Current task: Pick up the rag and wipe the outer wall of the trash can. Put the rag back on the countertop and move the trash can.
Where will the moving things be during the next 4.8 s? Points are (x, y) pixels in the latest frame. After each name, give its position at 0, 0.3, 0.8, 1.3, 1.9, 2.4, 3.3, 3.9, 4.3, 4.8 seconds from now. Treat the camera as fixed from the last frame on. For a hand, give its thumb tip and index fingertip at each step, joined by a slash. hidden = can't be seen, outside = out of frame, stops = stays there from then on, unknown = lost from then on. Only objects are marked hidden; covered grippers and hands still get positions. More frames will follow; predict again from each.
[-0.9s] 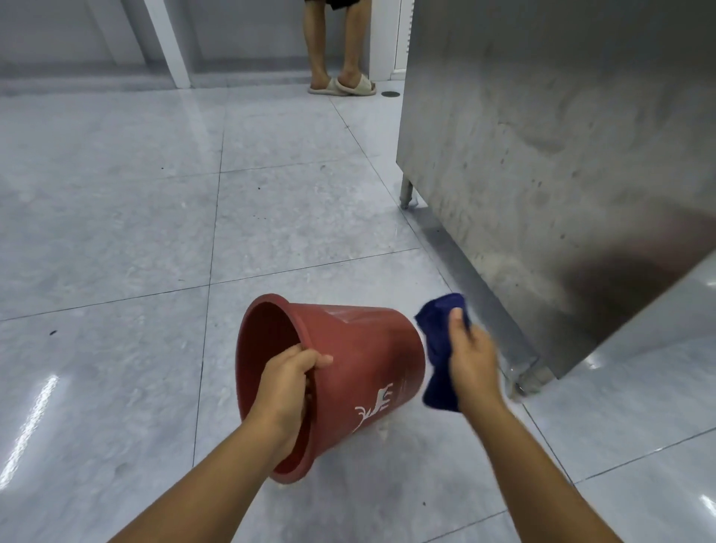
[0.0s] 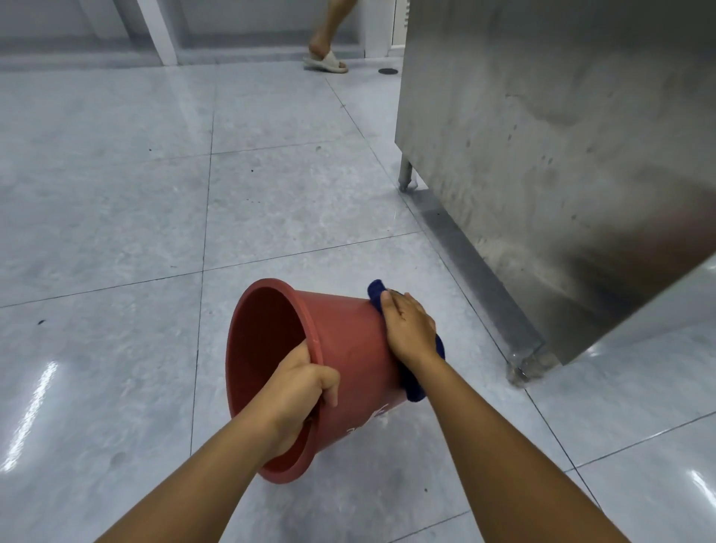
red plastic trash can: (324, 373) (324, 372) (348, 341) (356, 328) (359, 340) (359, 340) (359, 340) (359, 340) (359, 340) (356, 329)
dark blue rag: (407, 341) (419, 350) (476, 373) (477, 355) (495, 291) outside hidden hidden hidden hidden
left hand: (334, 405)/(362, 353) (356, 407)/(375, 356) (394, 352)/(397, 353) (390, 397)/(404, 372) (464, 237)/(469, 183) unknown
right hand: (386, 292)/(381, 292) (417, 298)/(402, 313) (513, 332)/(489, 348) (476, 308)/(478, 311) (473, 243)/(463, 255) outside unknown

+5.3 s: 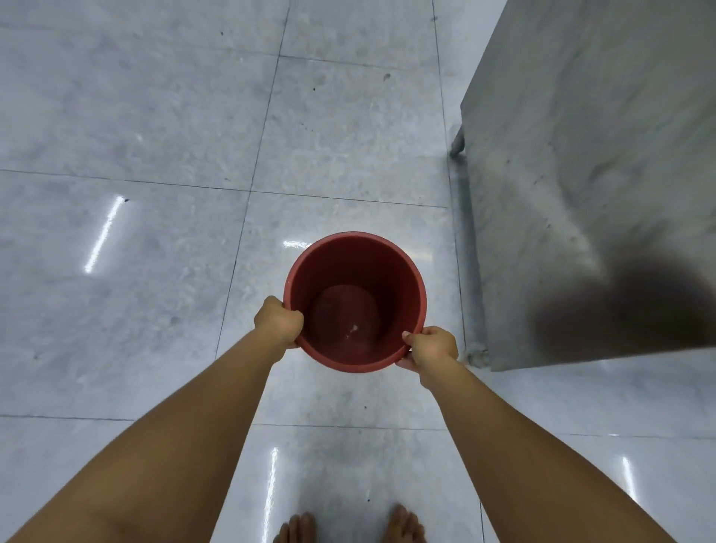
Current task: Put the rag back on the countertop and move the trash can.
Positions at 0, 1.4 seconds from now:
red plastic trash can: (355, 301) (577, 459)
left hand: (292, 322)/(291, 311) (564, 512)/(573, 504)
right hand: (405, 338)/(407, 338) outside

